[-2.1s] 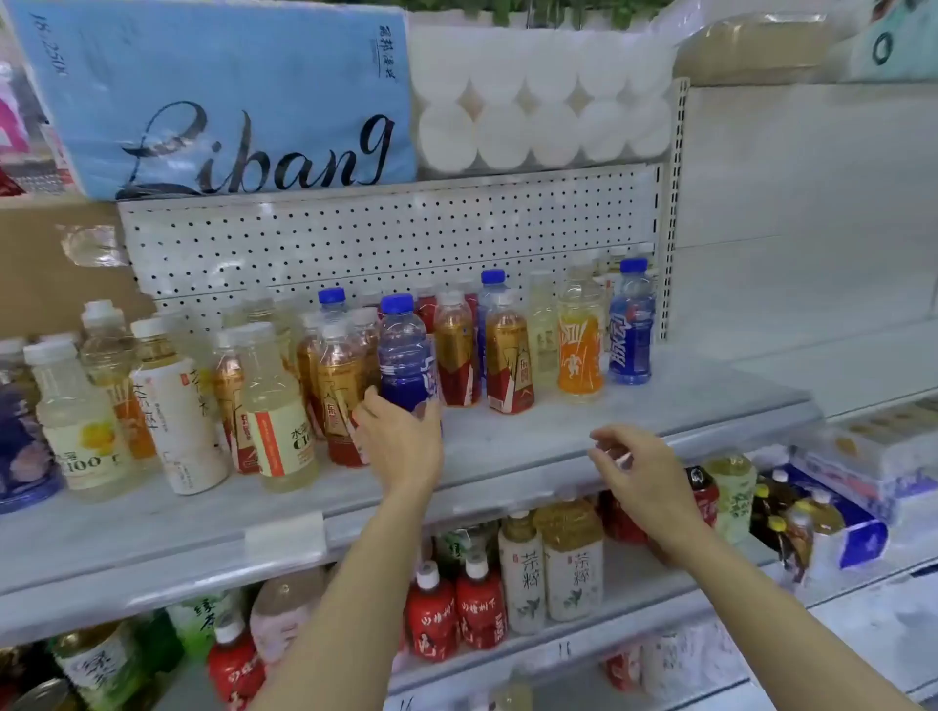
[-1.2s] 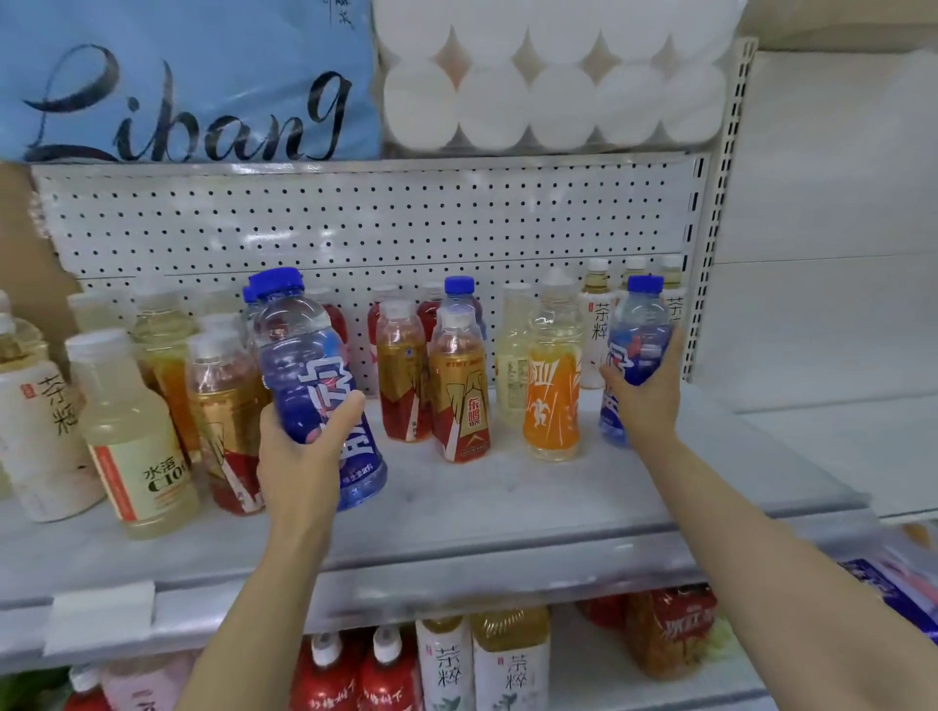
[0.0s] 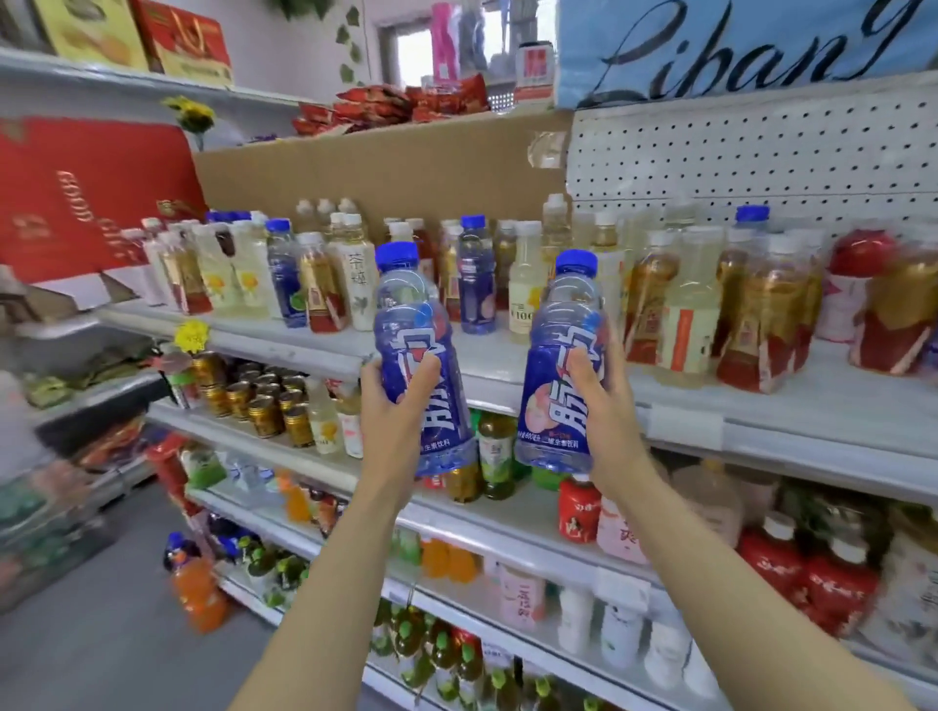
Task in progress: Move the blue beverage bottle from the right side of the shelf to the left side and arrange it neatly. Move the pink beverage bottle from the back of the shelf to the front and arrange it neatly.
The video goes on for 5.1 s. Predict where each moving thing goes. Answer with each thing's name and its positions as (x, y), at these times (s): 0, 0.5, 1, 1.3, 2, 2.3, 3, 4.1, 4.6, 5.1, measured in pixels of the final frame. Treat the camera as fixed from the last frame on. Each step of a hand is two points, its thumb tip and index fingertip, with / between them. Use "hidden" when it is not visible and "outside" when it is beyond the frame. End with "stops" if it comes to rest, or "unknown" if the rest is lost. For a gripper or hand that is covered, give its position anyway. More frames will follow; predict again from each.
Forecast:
blue drink bottle: (421, 364) (235, 340) (133, 320) (108, 293) (76, 263) (97, 263) (98, 256) stops
blue drink bottle: (564, 364) (327, 320) (178, 292) (158, 275) (40, 243) (18, 240) (49, 236) outside (91, 215) (29, 218)
pink drink bottle: hidden (140, 267) (140, 267) (140, 267) (140, 267) (140, 267) (140, 267) (149, 268) (123, 264) (57, 196)
left hand: (434, 360)/(413, 351) (244, 339)/(237, 338) (147, 326)/(138, 316) (125, 301)/(113, 292) (87, 270)/(83, 263) (107, 269)/(106, 260) (109, 250)/(86, 236) (157, 260)/(144, 231) (134, 255)/(113, 223) (58, 181)/(49, 156)
right hand: (569, 353)/(592, 317) (338, 317)/(376, 281) (209, 300)/(252, 268) (189, 282)/(228, 253) (116, 257)/(168, 235) (110, 264)/(165, 242) (161, 267)/(184, 235) (156, 204)/(178, 177) (212, 236)/(229, 220) (195, 208)/(222, 203)

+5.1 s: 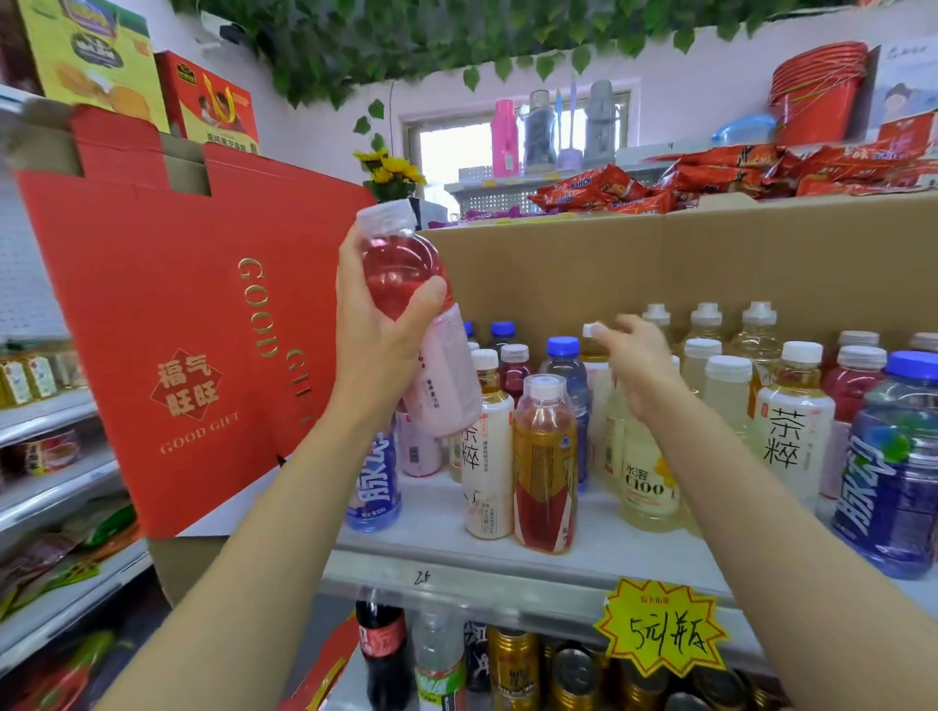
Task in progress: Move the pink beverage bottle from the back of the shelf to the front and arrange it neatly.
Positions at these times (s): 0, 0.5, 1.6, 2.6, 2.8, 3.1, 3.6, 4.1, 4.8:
pink drink bottle: (421, 320) (572, 280) (700, 374) hidden hidden hidden hidden hidden outside
pink drink bottle: (419, 437) (419, 437) (470, 208) outside outside outside outside outside outside
left hand: (443, 283)/(392, 224) (463, 248)/(431, 250) (485, 145)/(451, 153) outside outside outside unknown
right hand: (591, 328)/(613, 316) (546, 291)/(558, 274) (693, 368)/(675, 359) unknown

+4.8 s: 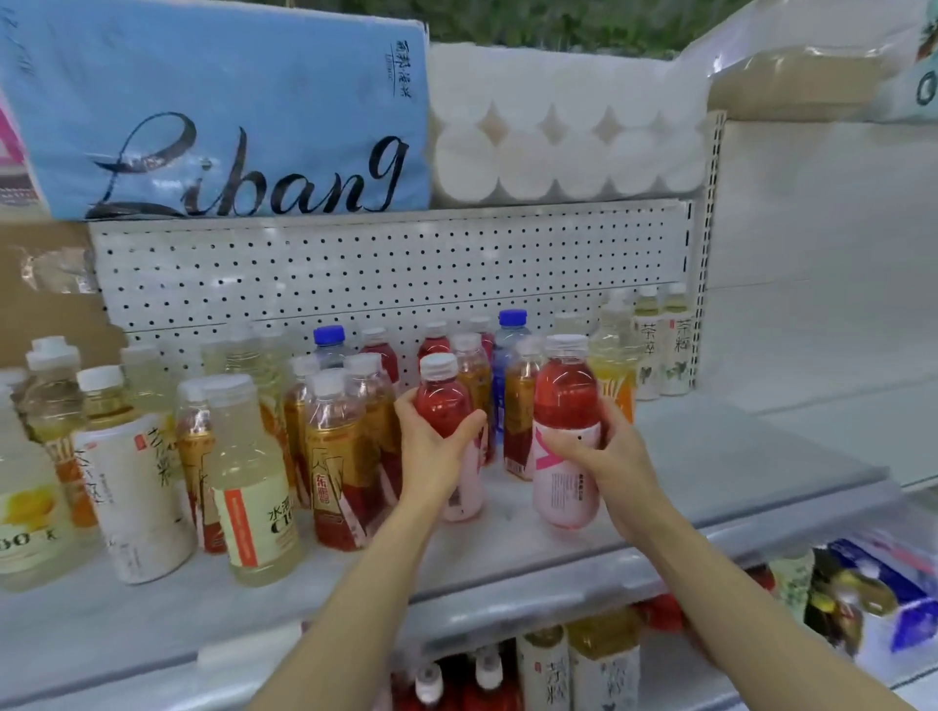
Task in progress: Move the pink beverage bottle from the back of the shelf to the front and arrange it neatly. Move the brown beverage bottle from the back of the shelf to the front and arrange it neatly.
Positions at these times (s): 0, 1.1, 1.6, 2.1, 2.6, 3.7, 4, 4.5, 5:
pink drink bottle: (567, 431) (599, 426) (600, 424) (614, 424) (623, 425) (618, 413) stops
brown drink bottle with gold and red label: (475, 393) (473, 405) (463, 239) (442, 411) (432, 464) (583, 448) (680, 482) (661, 489) (576, 494)
brown drink bottle with gold and red label: (522, 410) (522, 410) (522, 410) (522, 410) (522, 410) (530, 406) (532, 405) (545, 406) (471, 478)
left hand: (483, 413)/(424, 382) (495, 365)/(469, 356) (464, 128)/(443, 150) (434, 287)/(432, 321) (438, 366)/(426, 371) (579, 311)/(574, 346) (560, 399)/(499, 381) (572, 385)/(536, 382) (492, 458)/(457, 439)
right hand: (539, 440)/(553, 394) (579, 434)/(602, 388) (582, 433)/(607, 382) (597, 432)/(616, 388) (606, 430)/(623, 391) (568, 484)/(586, 373) (692, 497)/(661, 440) (671, 498)/(651, 449) (574, 510)/(575, 455)

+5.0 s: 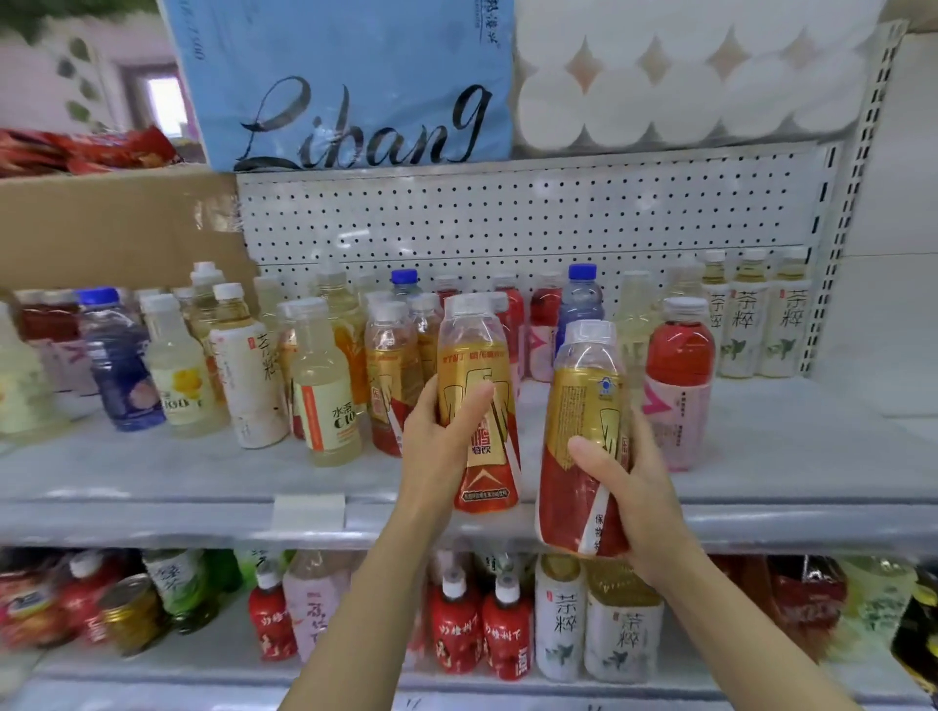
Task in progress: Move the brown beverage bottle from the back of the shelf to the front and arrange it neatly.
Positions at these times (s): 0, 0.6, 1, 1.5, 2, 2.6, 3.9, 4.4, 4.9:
brown drink bottle with gold and red label: (586, 440) (299, 472) outside outside outside outside outside (3, 392) (105, 385)
brown drink bottle with gold and red label: (478, 403) (103, 488) outside outside outside outside outside outside outside
left hand: (491, 385)/(476, 370) (135, 462)/(192, 445) outside outside outside outside outside outside (34, 387)/(7, 365)
right hand: (564, 445)/(584, 400) (239, 498)/(289, 433) outside outside outside outside outside outside/(6, 349) (48, 389)/(109, 347)

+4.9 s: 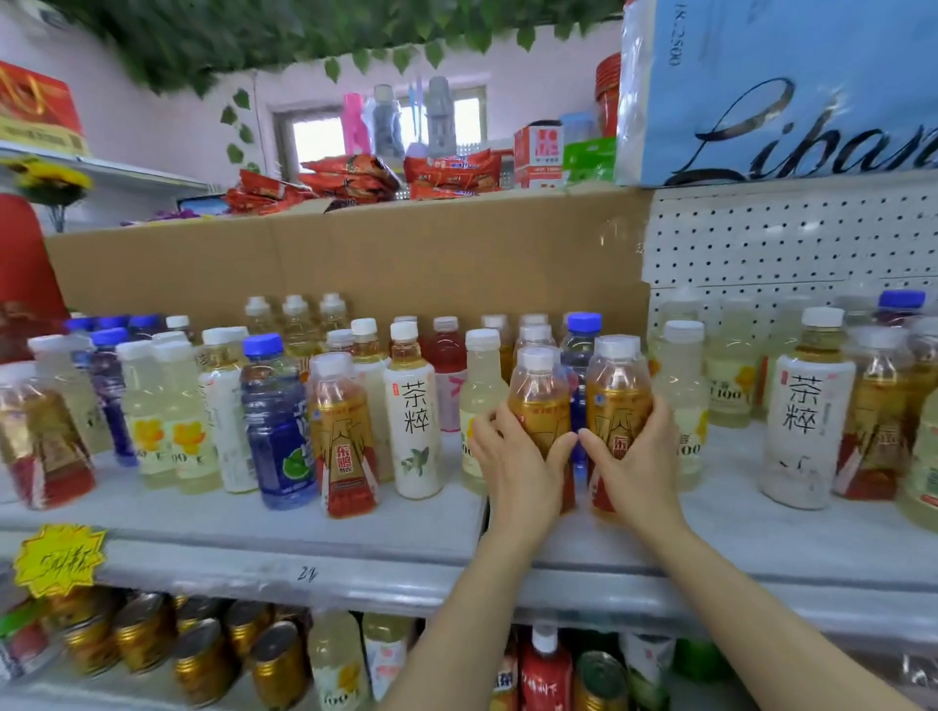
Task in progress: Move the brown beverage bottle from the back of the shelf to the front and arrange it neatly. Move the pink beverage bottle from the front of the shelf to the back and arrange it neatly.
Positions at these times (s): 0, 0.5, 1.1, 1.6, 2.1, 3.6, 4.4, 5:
brown drink bottle with gold and red label: (541, 430) (532, 429) (522, 418) (533, 438) stops
left hand: (566, 427)/(508, 400) (556, 437)/(500, 401) (589, 433)/(546, 360) (866, 473)/(828, 386) outside outside outside outside
right hand: (577, 430)/(640, 381) (572, 441)/(623, 394) (654, 450)/(681, 420) outside outside outside outside outside

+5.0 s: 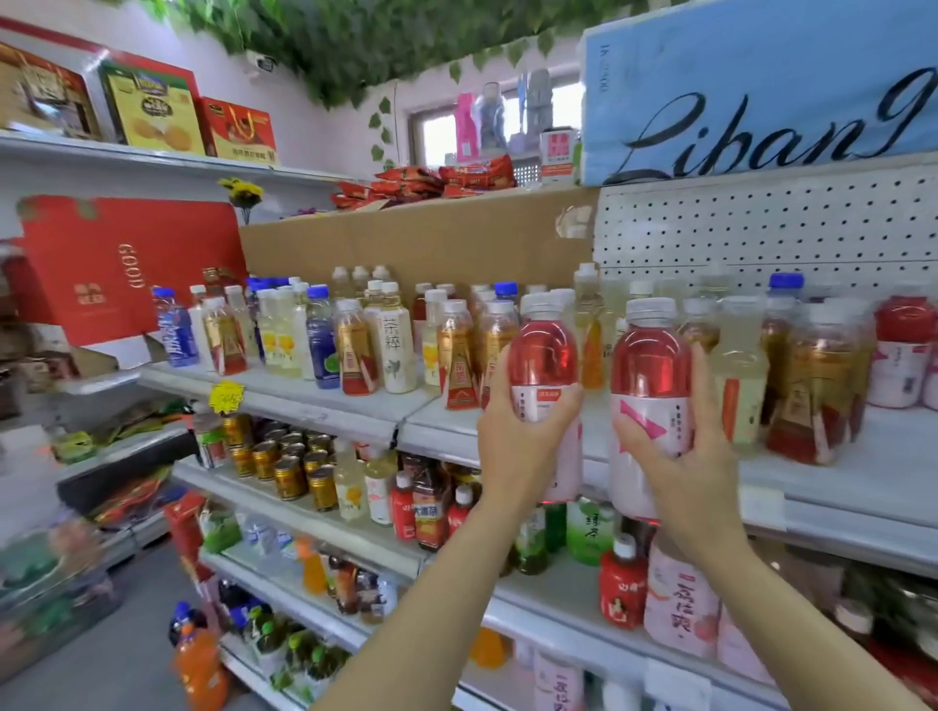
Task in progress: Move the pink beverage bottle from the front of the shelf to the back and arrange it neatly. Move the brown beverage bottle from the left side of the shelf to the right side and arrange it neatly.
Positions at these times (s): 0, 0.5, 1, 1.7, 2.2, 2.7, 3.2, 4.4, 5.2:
pink drink bottle: (651, 410) (449, 366) (396, 313) (404, 222) (421, 235) (419, 278) (421, 296) hidden hidden
pink drink bottle: (545, 399) (395, 372) (356, 313) (395, 229) (415, 291) (422, 308) hidden hidden hidden
left hand: (580, 387)/(524, 341) (419, 359)/(382, 331) (361, 296)/(353, 290) (403, 221)/(395, 211) (416, 296)/(422, 273) (413, 310)/(418, 305) (427, 285)/(438, 274) (324, 289)/(326, 285) (215, 340)/(204, 328)
right hand: (615, 417)/(691, 342) (424, 372)/(476, 318) (379, 316)/(420, 272) (399, 218)/(429, 194) (407, 238)/(437, 220) (411, 287)/(424, 269) (424, 307)/(434, 299) (344, 278)/(360, 281) (280, 355)/(281, 345)

